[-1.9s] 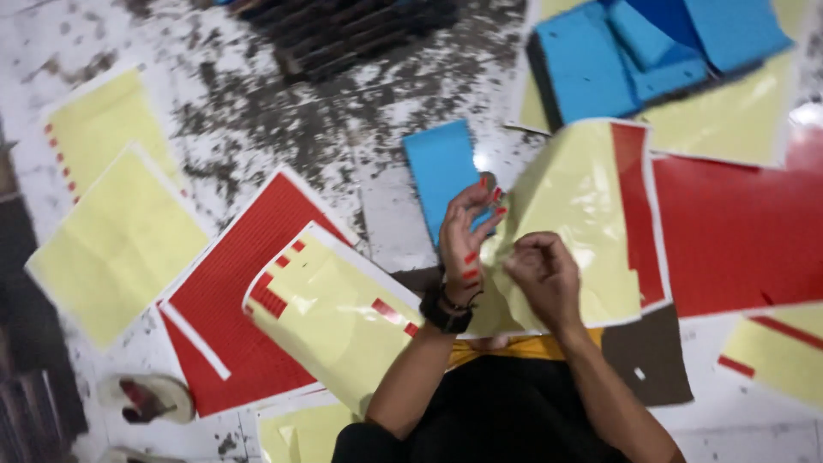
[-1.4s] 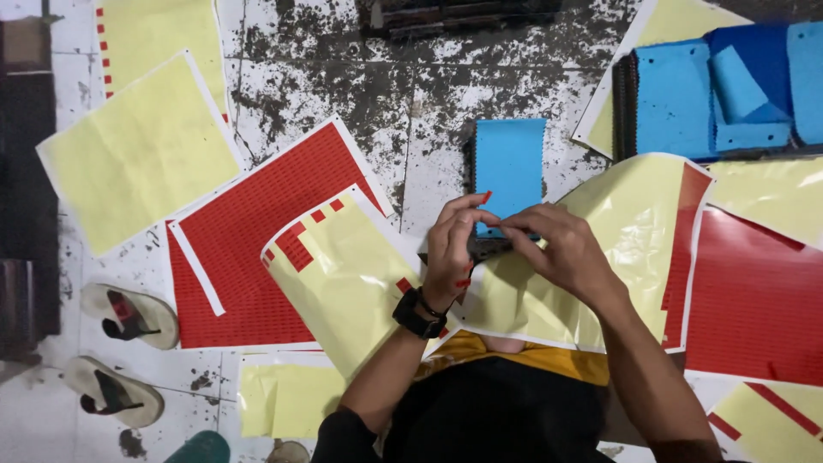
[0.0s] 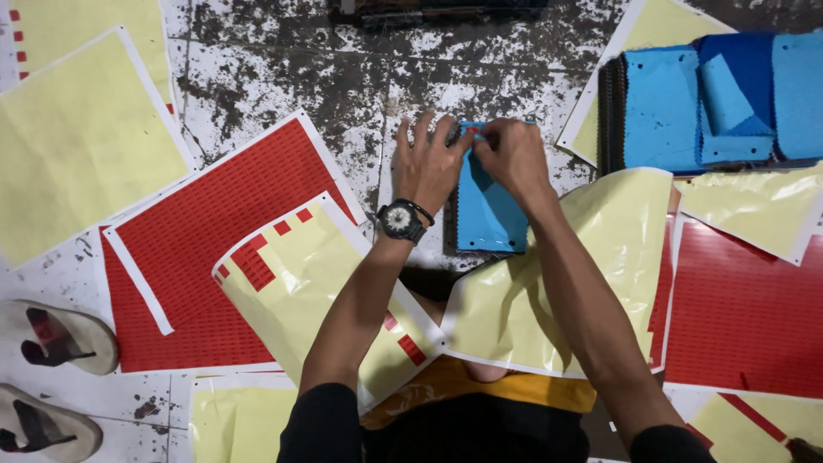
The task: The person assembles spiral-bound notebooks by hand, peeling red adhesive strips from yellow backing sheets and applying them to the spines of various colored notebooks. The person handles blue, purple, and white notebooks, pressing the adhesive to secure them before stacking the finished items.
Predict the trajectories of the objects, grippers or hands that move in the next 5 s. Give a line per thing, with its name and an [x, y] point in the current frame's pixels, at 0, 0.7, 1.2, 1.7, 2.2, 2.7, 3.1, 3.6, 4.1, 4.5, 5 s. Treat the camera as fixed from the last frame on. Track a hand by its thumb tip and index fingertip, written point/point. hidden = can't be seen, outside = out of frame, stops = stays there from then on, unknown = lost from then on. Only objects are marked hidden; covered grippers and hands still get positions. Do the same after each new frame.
left hand: [454, 144]/[466, 135] [437, 143]/[450, 117] [448, 145]/[468, 117] [434, 143]/[451, 125] [448, 139]/[464, 135] [434, 146]/[446, 113] [447, 145]/[462, 116] [435, 144]/[455, 115] [449, 138]/[463, 132] [426, 136]/[442, 107] [455, 145]/[463, 113]
right hand: [476, 148]/[477, 140] [485, 127]/[487, 132] [481, 150]/[477, 143] [484, 136]/[481, 139] [493, 135]/[491, 113] [489, 172]/[487, 161] [480, 156]/[480, 151] [490, 142]/[485, 142] [487, 140]/[484, 142] [490, 123]/[493, 133] [485, 146]/[481, 142]

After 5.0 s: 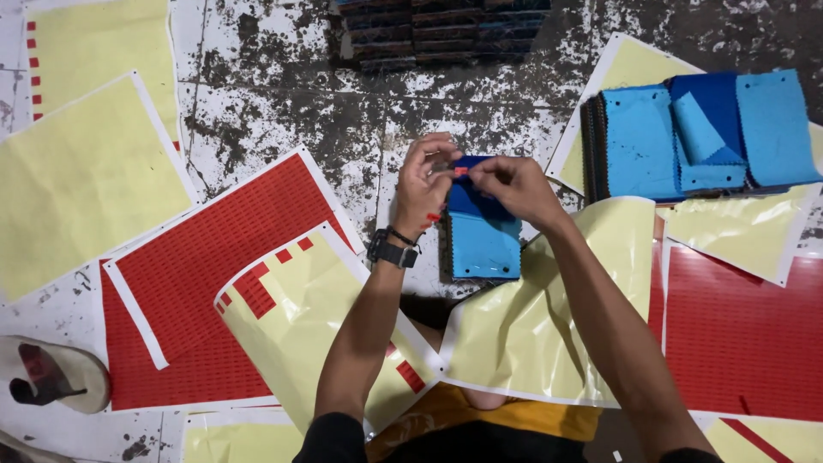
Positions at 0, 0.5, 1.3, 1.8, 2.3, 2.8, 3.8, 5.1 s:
small red sticker: hidden hidden hidden [426, 187] [465, 189] [462, 163] hidden hidden
small red sticker: [433, 217] [442, 222] [427, 208] [418, 200] [454, 201] [438, 201] [445, 200] [464, 168]
small red sticker: hidden hidden hidden [414, 210] [448, 209] [446, 209] [441, 209] hidden
left hand: [447, 177]/[454, 148] [450, 180]/[463, 151] [444, 173]/[460, 171] [435, 157]/[438, 140] [466, 149]/[464, 144] [446, 166]/[447, 143] [450, 142]/[458, 141] [445, 170]/[459, 149]
right hand: [476, 177]/[472, 174] [476, 180]/[473, 177] [478, 166]/[478, 154] [479, 210]/[484, 200] [475, 192]/[471, 190] [473, 168]/[474, 169] [465, 200]/[462, 194] [473, 174]/[473, 174]

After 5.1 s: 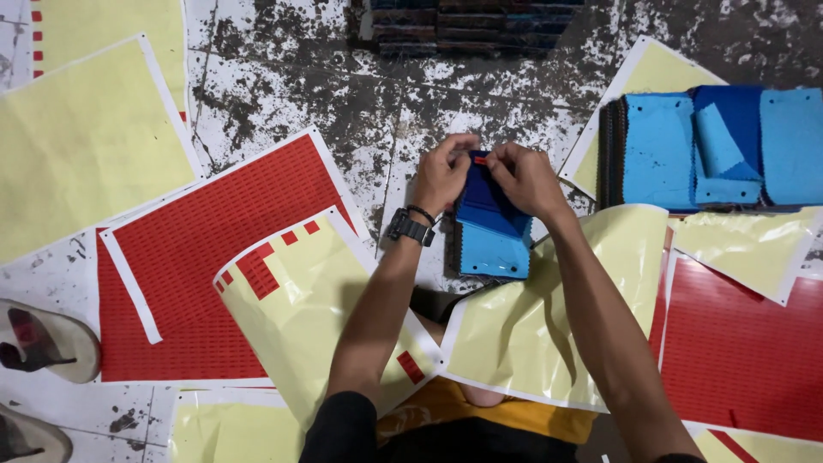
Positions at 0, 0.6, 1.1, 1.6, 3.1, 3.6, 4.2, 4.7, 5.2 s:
small red sticker: hidden hidden [445, 197] [476, 191] [483, 157] [484, 160] hidden hidden hidden
left hand: [462, 159]/[478, 139] [477, 160]/[477, 146] [452, 130]/[465, 131] [462, 127]/[467, 124] [477, 153]/[468, 139] [468, 183]/[464, 177] [477, 170]/[484, 167] [464, 148]/[468, 166] [486, 188]/[488, 173]
right hand: [490, 165]/[489, 166] [494, 163]/[493, 142] [488, 211]/[492, 193] [484, 198]/[480, 193] [499, 157]/[505, 158] [506, 159]/[507, 157] [497, 240]/[499, 204] [488, 188]/[491, 162] [508, 280]/[500, 264]

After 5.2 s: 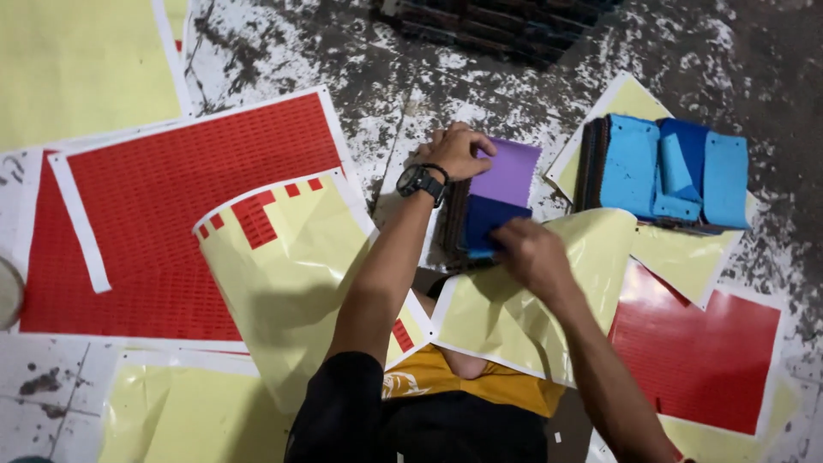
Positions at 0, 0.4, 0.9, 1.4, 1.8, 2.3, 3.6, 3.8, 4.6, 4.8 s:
yellow backing sheet with a band of red stickers: [540, 298] [540, 298] [546, 295] [544, 286] [534, 286] [538, 286] [546, 288] [550, 289] [556, 293] [557, 293]
left hand: [490, 167]/[493, 154] [485, 168]/[490, 157] [636, 351]/[656, 345] [611, 359]/[634, 312] [588, 341]/[616, 326] [619, 343]/[620, 340] [618, 331]/[618, 302] [622, 339]/[618, 299] [632, 336]/[636, 292] [642, 338]/[641, 294]
right hand: [498, 256]/[494, 239] [477, 283]/[486, 249] [650, 363]/[657, 355] [625, 368]/[638, 350] [609, 339]/[607, 344] [610, 351]/[623, 343] [613, 324]/[620, 331] [607, 337]/[620, 334] [621, 336]/[627, 332] [614, 343]/[624, 330]

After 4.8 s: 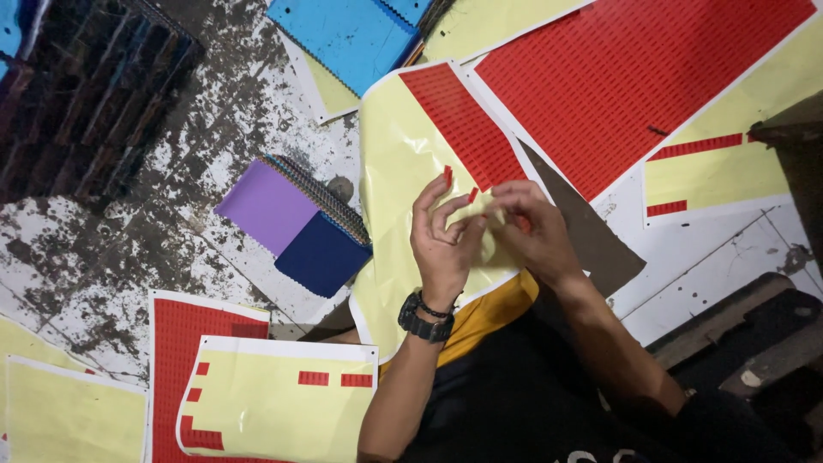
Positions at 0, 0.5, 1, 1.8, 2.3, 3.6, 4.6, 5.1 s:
left hand: [489, 217]/[447, 180] [470, 220]/[434, 191] [401, 222]/[389, 200] [337, 255]/[328, 234] [206, 316]/[229, 295] [221, 266]/[216, 250] [226, 244]/[220, 229] [223, 260]/[182, 239]
right hand: [489, 228]/[486, 206] [481, 199]/[487, 186] [444, 264]/[458, 228] [441, 227]/[453, 212] [275, 301]/[270, 276] [235, 219]/[234, 218] [231, 213]/[226, 210] [249, 242]/[241, 235]

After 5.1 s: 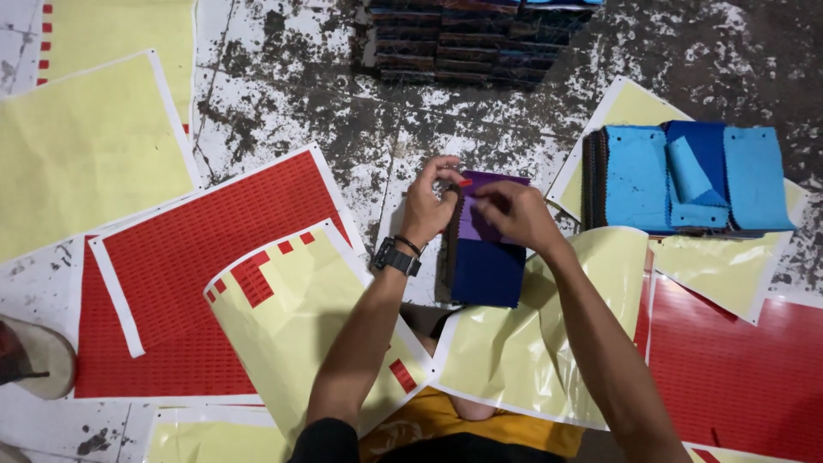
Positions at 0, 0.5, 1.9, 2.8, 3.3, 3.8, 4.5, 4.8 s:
left hand: [450, 197]/[460, 160] [448, 195]/[459, 162] [444, 196]/[452, 166] [451, 193]/[468, 167] [454, 192]/[468, 168] [443, 189]/[459, 183] [446, 188]/[463, 179] [432, 189]/[447, 178]
right hand: [478, 207]/[477, 198] [481, 190]/[479, 187] [483, 229]/[483, 215] [475, 194]/[474, 190] [480, 198]/[478, 198] [481, 190]/[478, 191] [482, 184]/[483, 184] [481, 178]/[487, 186]

